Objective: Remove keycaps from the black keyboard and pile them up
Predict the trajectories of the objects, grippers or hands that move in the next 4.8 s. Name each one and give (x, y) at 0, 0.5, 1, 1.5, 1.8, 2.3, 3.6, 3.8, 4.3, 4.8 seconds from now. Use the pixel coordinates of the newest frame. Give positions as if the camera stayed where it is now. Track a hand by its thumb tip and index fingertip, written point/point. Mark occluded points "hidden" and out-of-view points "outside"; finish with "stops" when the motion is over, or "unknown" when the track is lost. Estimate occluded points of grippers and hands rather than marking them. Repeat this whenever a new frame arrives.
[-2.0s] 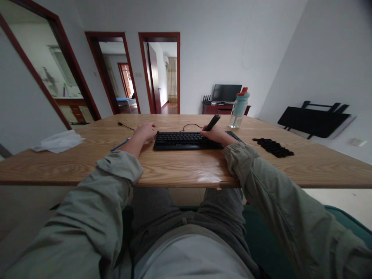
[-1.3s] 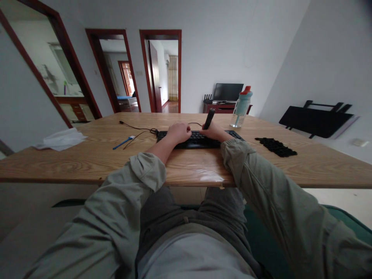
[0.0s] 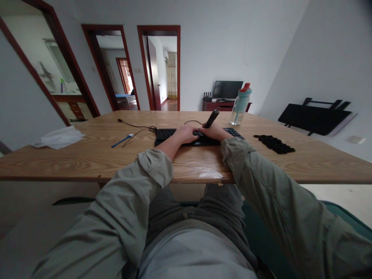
black pen-shaped keycap puller: (211, 119) (213, 120) (221, 128) (223, 127) (219, 121) (219, 120) (205, 117) (204, 116) (199, 117) (207, 115)
right hand: (199, 130)/(203, 132) (200, 127)/(205, 130) (208, 134)/(209, 134) (210, 135)/(208, 131) (205, 129)/(207, 130) (204, 130)/(207, 131) (197, 133)/(201, 131) (196, 133)/(201, 131) (193, 133)/(196, 131) (198, 130)/(202, 129)

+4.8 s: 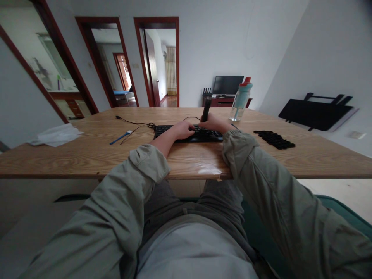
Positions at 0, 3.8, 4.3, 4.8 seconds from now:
black pen-shaped keycap puller: (206, 111) hidden (359, 132) outside
left hand: (193, 133)/(195, 131) (154, 126)/(153, 126) stops

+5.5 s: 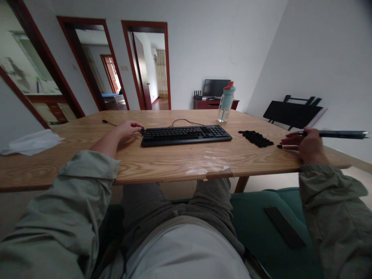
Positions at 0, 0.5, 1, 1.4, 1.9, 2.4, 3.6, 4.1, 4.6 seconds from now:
black pen-shaped keycap puller: (335, 134) (335, 135) (330, 132) (326, 132) (332, 132) (330, 132) (328, 130) (330, 133) (219, 104)
left hand: (142, 130)/(142, 130) (142, 130)/(142, 130) (142, 130)/(141, 130) (141, 130)/(142, 130) (142, 130)/(142, 130) (141, 130)/(142, 130) (142, 130)/(142, 130) (151, 130)/(151, 129) (164, 134)/(164, 131)
right hand: (304, 131)/(288, 136) (304, 131)/(288, 135) (303, 131)/(291, 134) (301, 132)/(290, 134) (304, 131)/(292, 134) (301, 133)/(291, 135) (298, 132)/(290, 135) (294, 131)/(289, 134) (200, 118)/(202, 117)

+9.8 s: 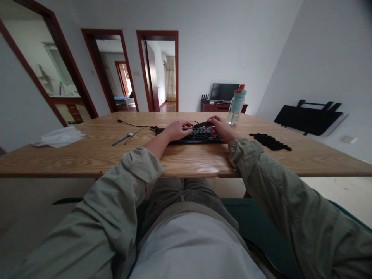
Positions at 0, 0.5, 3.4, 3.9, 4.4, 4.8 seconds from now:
black pen-shaped keycap puller: (202, 124) (203, 123) (204, 121) (208, 123) stops
left hand: (191, 131)/(193, 126) (191, 130)/(193, 123) (248, 268)/(283, 250) (189, 132)/(187, 132) (185, 131)/(184, 133) (184, 132)/(184, 133)
right hand: (209, 120)/(209, 120) (210, 120)/(210, 119) (211, 116)/(212, 118) (211, 113)/(214, 121) (212, 115)/(215, 119) (214, 114)/(216, 117)

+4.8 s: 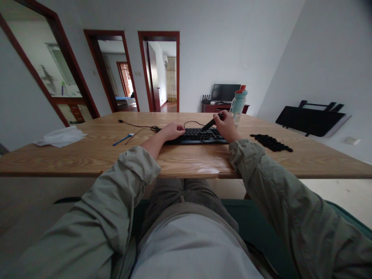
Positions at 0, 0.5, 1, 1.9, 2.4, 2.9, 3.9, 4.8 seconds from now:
black pen-shaped keycap puller: (210, 123) (208, 125) (205, 125) (203, 124) (199, 116) (180, 114) (184, 115) (184, 115)
left hand: (185, 132)/(184, 133) (185, 133)/(185, 134) (187, 135)/(187, 134) (195, 138)/(194, 134) (198, 125)/(197, 128) (187, 122)/(185, 120) (189, 124)/(188, 122) (190, 124)/(189, 121)
right hand: (215, 115)/(217, 118) (212, 118)/(214, 119) (209, 123)/(211, 117) (206, 116)/(210, 111) (203, 114)/(207, 107) (196, 131)/(193, 125) (194, 134)/(194, 133) (195, 134)/(195, 134)

